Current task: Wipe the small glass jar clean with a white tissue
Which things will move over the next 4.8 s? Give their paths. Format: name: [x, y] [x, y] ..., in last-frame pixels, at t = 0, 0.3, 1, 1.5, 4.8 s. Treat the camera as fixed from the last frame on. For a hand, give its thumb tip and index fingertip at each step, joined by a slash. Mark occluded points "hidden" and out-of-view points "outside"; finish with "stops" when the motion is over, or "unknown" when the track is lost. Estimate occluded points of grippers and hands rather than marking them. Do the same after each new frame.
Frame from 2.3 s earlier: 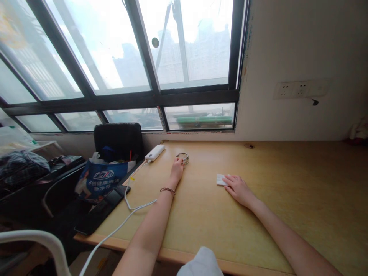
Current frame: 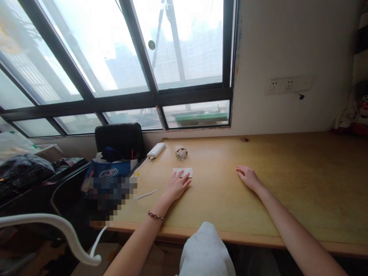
white tissue: [183, 173] [174, 175] stops
left hand: [189, 181]/[190, 174] [180, 181]/[182, 175] [229, 161]/[235, 167] [229, 164]/[235, 170] unknown
right hand: [239, 172]/[235, 170] [239, 172]/[235, 170] [227, 161]/[226, 170] [224, 164]/[227, 174] [222, 166]/[224, 175]

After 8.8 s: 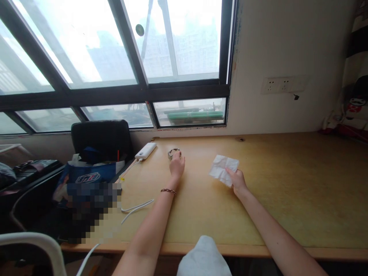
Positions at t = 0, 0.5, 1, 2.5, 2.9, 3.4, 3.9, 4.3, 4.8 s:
small clear glass jar: [174, 155] [183, 158] [220, 166] [220, 173] [220, 172] [219, 172] [216, 174] [220, 172] [215, 169]
white tissue: [224, 170] [220, 171] [227, 172] [225, 180] [228, 176] [224, 182] [224, 176] [225, 180] [220, 182]
left hand: [186, 158]/[183, 153] [186, 163]/[186, 159] [220, 178]/[223, 170] [223, 183]/[215, 165] [224, 184]/[216, 163] [220, 179]/[218, 163] [208, 166]/[220, 169] [217, 172]/[222, 171] [212, 169]/[217, 170]
right hand: [226, 169]/[225, 168] [227, 167]/[223, 172] [226, 167]/[223, 164] [221, 173]/[220, 175] [226, 167]/[225, 173] [221, 171]/[220, 175] [222, 171]/[223, 173] [226, 168]/[224, 173] [221, 169]/[220, 178]

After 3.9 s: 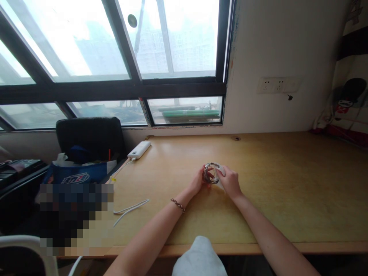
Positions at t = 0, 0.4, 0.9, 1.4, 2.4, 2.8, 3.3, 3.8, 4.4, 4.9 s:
white tissue: [220, 176] [220, 179] [216, 181] [221, 180] [221, 181] [217, 184] stops
left hand: [204, 165]/[215, 168] [212, 171]/[218, 170] [207, 168]/[213, 169] [209, 171]/[214, 176] [215, 176]/[218, 177] [211, 170]/[215, 179] [219, 179]/[217, 176] [209, 169]/[208, 179] [220, 182]/[217, 175] [211, 174]/[211, 180]
right hand: [218, 170]/[218, 172] [222, 167]/[219, 172] [217, 168]/[216, 177] [220, 169]/[220, 173] [219, 169]/[221, 173] [216, 172]/[216, 178] [219, 169]/[219, 177] [214, 174]/[215, 179] [218, 172]/[218, 177] [217, 172]/[216, 174]

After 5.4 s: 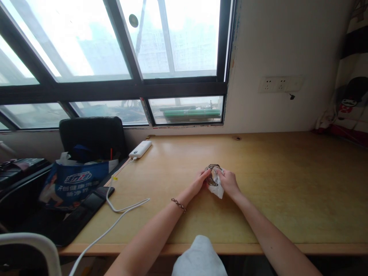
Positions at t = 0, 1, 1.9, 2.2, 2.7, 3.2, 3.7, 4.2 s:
white tissue: [217, 185] [215, 190] [219, 186] [219, 188] [222, 189] [225, 183] [222, 181] [225, 178]
left hand: [211, 171]/[213, 180] [205, 165]/[212, 175] [208, 170]/[214, 179] [212, 172]/[214, 182] [213, 176]/[216, 182] [218, 180]/[219, 174] [220, 179]/[219, 170] [217, 178]/[214, 174]
right hand: [218, 169]/[218, 177] [214, 173]/[213, 176] [217, 170]/[218, 175] [216, 172]/[217, 175] [215, 173]/[219, 180] [222, 168]/[224, 170] [222, 166]/[221, 170] [222, 169]/[224, 171]

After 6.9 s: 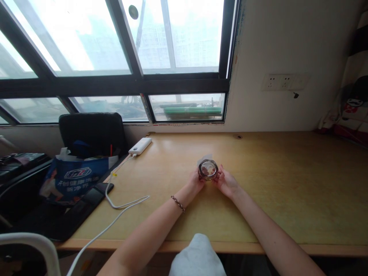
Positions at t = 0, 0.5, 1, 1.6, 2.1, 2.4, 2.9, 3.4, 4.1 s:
small clear glass jar: [208, 170] [220, 166] [218, 167] [225, 164] [223, 165] [220, 171] [217, 174] [221, 171] [226, 168]
white tissue: hidden [212, 176] [211, 164] [216, 163] [218, 162] [218, 162] [216, 164] [217, 165] [219, 165]
right hand: [220, 165]/[215, 170] [229, 163]/[225, 161] [228, 163]/[224, 162] [234, 162]/[229, 160] [231, 163]/[227, 160] [226, 164]/[222, 163] [222, 165]/[219, 167] unknown

